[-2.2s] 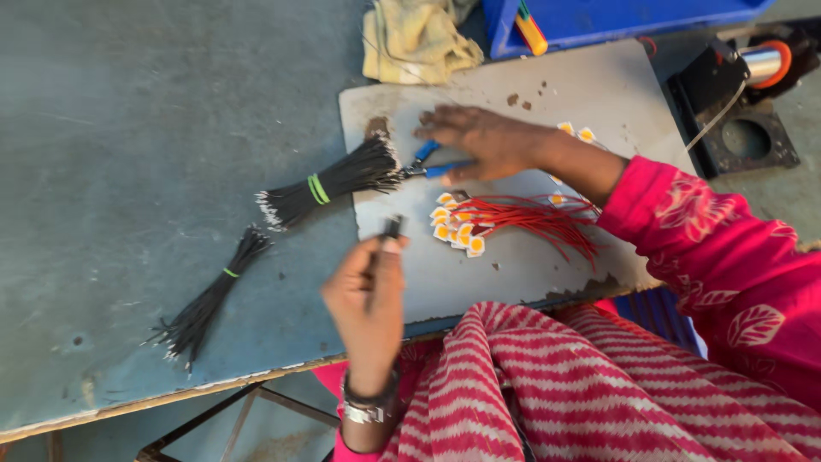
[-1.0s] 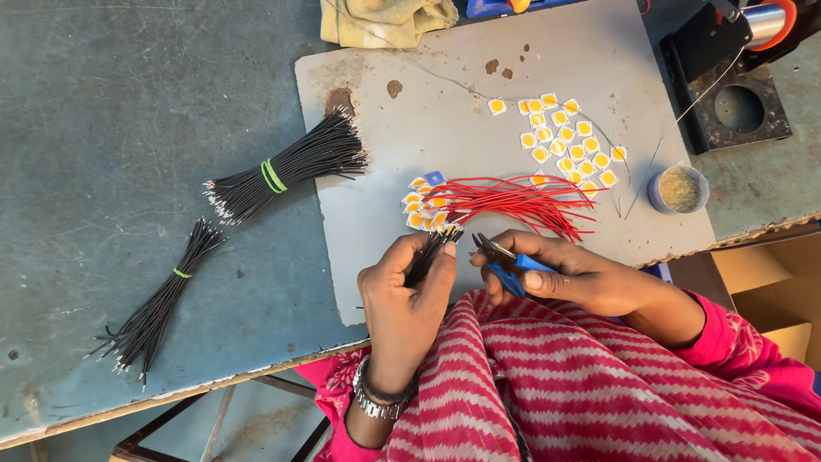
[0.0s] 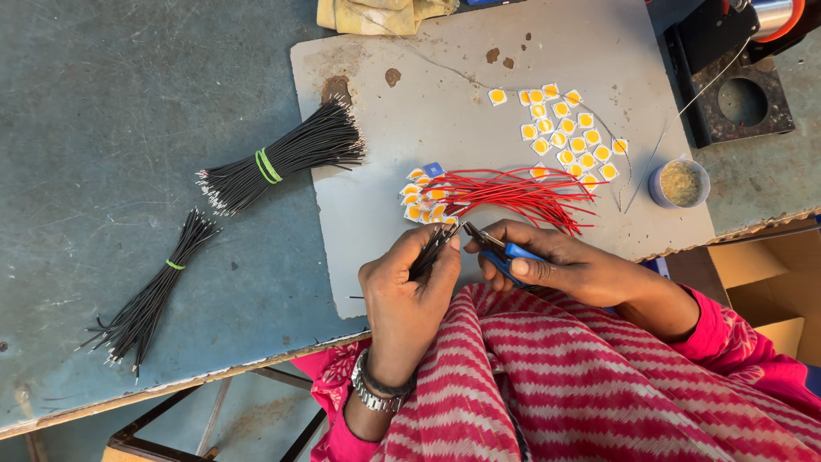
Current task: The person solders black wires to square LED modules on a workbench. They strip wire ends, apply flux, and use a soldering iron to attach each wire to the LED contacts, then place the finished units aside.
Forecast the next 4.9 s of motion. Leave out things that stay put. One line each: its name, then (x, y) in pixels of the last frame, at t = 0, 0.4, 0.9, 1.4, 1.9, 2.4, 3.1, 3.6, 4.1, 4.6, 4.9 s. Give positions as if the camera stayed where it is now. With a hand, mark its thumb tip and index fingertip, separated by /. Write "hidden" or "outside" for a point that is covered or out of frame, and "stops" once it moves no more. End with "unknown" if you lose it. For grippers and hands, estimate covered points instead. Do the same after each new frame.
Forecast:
blue-handled wire cutters: (496, 253) (495, 252) (468, 259) (350, 325) (396, 283) (415, 277) (433, 284) (437, 291) (432, 290) stops
small loose bunch of black wires: (431, 250) (435, 259) (408, 275) (293, 374) (319, 314) (344, 303) (359, 321) stops
left hand: (452, 243)/(446, 237) (450, 253)/(446, 231) (421, 268)/(418, 244) (303, 357)/(299, 342) (334, 305)/(322, 303) (353, 291)/(354, 296) (379, 309)/(379, 303) (383, 311)/(385, 297) (382, 311)/(377, 297) stops
right hand: (513, 263)/(479, 261) (510, 270)/(483, 261) (483, 276)/(459, 271) (355, 338)/(351, 335) (403, 291)/(384, 293) (425, 289)/(402, 287) (444, 304)/(420, 294) (449, 313)/(426, 302) (443, 315)/(417, 297) stops

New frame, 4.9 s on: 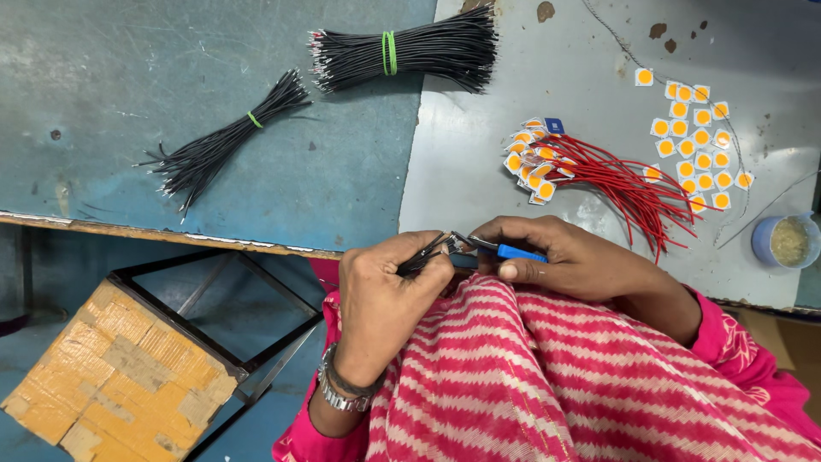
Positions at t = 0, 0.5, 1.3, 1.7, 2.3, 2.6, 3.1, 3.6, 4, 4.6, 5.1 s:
blue-handled wire cutters: (493, 249) (473, 226) (482, 233) (488, 229) (495, 229) (506, 233) (506, 238) (504, 240) stops
small loose bunch of black wires: (419, 258) (385, 256) (397, 228) (402, 222) (416, 218) (429, 237) (427, 242) stops
left hand: (442, 252)/(440, 234) (407, 247)/(404, 229) (414, 225)/(417, 218) (415, 221)/(419, 217) (420, 211)/(418, 210) (442, 225)/(440, 220) (441, 229)/(437, 222) (451, 227)/(441, 218) (451, 231)/(442, 230) (450, 230)/(445, 230) (443, 227)/(442, 233)
right hand: (498, 274)/(470, 253) (476, 241)/(450, 231) (489, 249)/(457, 235) (495, 244)/(462, 232) (498, 245)/(466, 232) (510, 249)/(476, 233) (512, 253)/(479, 240) (509, 257)/(477, 243) stops

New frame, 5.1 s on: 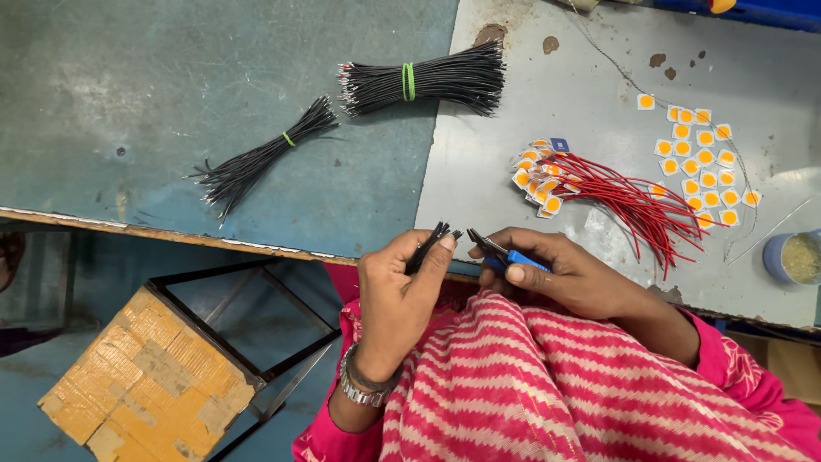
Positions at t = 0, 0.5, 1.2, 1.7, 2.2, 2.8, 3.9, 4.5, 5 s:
blue-handled wire cutters: (502, 255) (609, 175) (543, 239) (544, 245) (548, 246) (570, 99) (555, 87) stops
small loose bunch of black wires: (428, 248) (428, 230) (472, 236) (498, 254) (504, 258) (483, 237) (631, 233) (648, 246) (630, 260)
left hand: (447, 237)/(447, 243) (449, 223)/(452, 238) (467, 222)/(475, 215) (490, 241)/(496, 228) (495, 247)/(501, 232) (476, 234)/(482, 243) (621, 243)/(622, 249) (661, 252)/(651, 260) (639, 267)/(635, 270)
right hand: (506, 272)/(481, 262) (609, 189)/(577, 158) (550, 259)/(516, 236) (553, 268)/(524, 246) (554, 274)/(525, 243) (557, 124)/(564, 86) (628, 243)/(606, 214) (654, 247)/(661, 225) (641, 257)/(643, 223)

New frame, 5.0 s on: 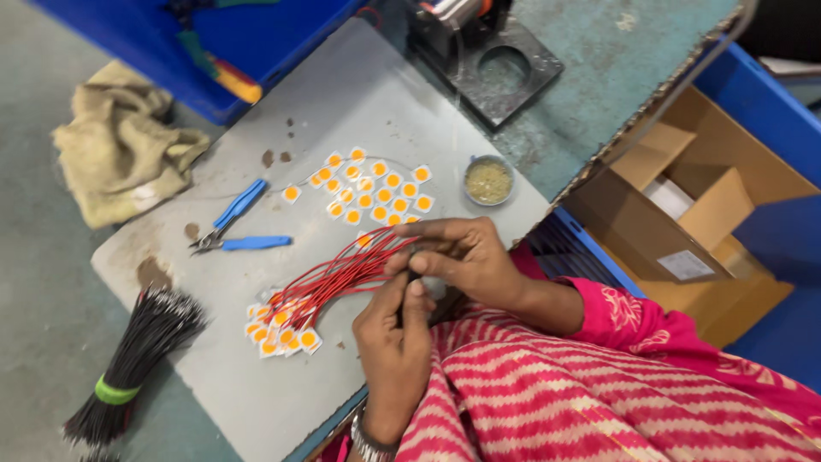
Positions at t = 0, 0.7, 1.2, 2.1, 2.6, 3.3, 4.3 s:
small loose bunch of black wires: (413, 276) (410, 275) (408, 281) (403, 321) (388, 349) (385, 344) (386, 340)
small blue flux cup: (488, 181) (488, 181) (488, 181) (448, 236) (405, 290) (404, 299) (387, 312)
left hand: (414, 284)/(423, 280) (414, 284)/(418, 276) (405, 294)/(423, 287) (397, 323)/(404, 340) (388, 348)/(381, 370) (385, 345)/(375, 376) (378, 338)/(370, 370)
right hand: (419, 262)/(398, 233) (413, 266)/(400, 251) (503, 187)/(565, 97) (453, 260)/(500, 178) (420, 307)/(425, 253) (408, 310)/(428, 269) (404, 320)/(422, 292)

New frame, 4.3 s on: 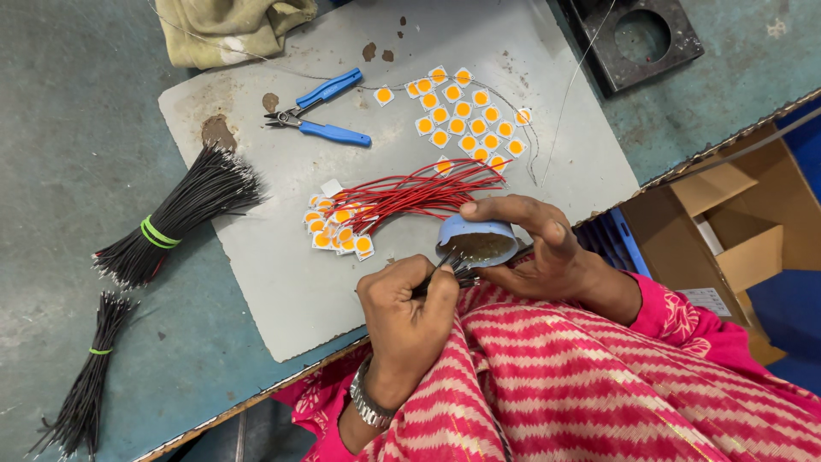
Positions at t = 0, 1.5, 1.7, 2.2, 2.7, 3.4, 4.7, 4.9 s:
small blue flux cup: (477, 240) (482, 228) (485, 226) (485, 231) (480, 244) (492, 226) (497, 221) (498, 221)
right hand: (460, 263)/(540, 224) (471, 249)/(542, 211) (475, 252)/(563, 204) (473, 264)/(569, 204) (464, 264)/(560, 241) (475, 253)/(581, 213) (479, 247)/(588, 211) (481, 247)/(589, 209)

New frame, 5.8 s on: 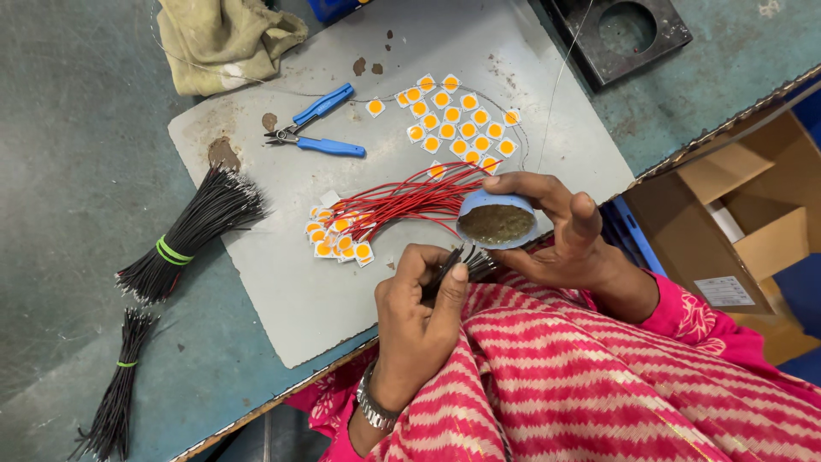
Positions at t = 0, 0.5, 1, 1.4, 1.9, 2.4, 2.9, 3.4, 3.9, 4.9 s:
small loose bunch of black wires: (455, 268) (444, 276) (442, 276) (442, 279) (440, 266) (432, 275) (427, 276) (428, 278) (426, 278) (431, 273)
small blue flux cup: (496, 219) (491, 236) (479, 249) (485, 237) (498, 217) (492, 221) (475, 242) (474, 236) (480, 228) (471, 231)
left hand: (462, 264)/(451, 266) (447, 270)/(432, 296) (449, 271)/(434, 294) (450, 273)/(435, 298) (454, 264)/(446, 277) (443, 271)/(437, 286) (438, 270)/(412, 296) (437, 270)/(413, 299) (437, 269)/(416, 299) (448, 266)/(436, 268)
right hand: (483, 248)/(584, 198) (475, 261)/(579, 228) (472, 259)/(538, 279) (473, 252)/(558, 239) (488, 247)/(583, 187) (487, 250)/(572, 193) (463, 260)/(500, 218) (464, 255)/(539, 232) (469, 254)/(566, 221) (469, 261)/(549, 193)

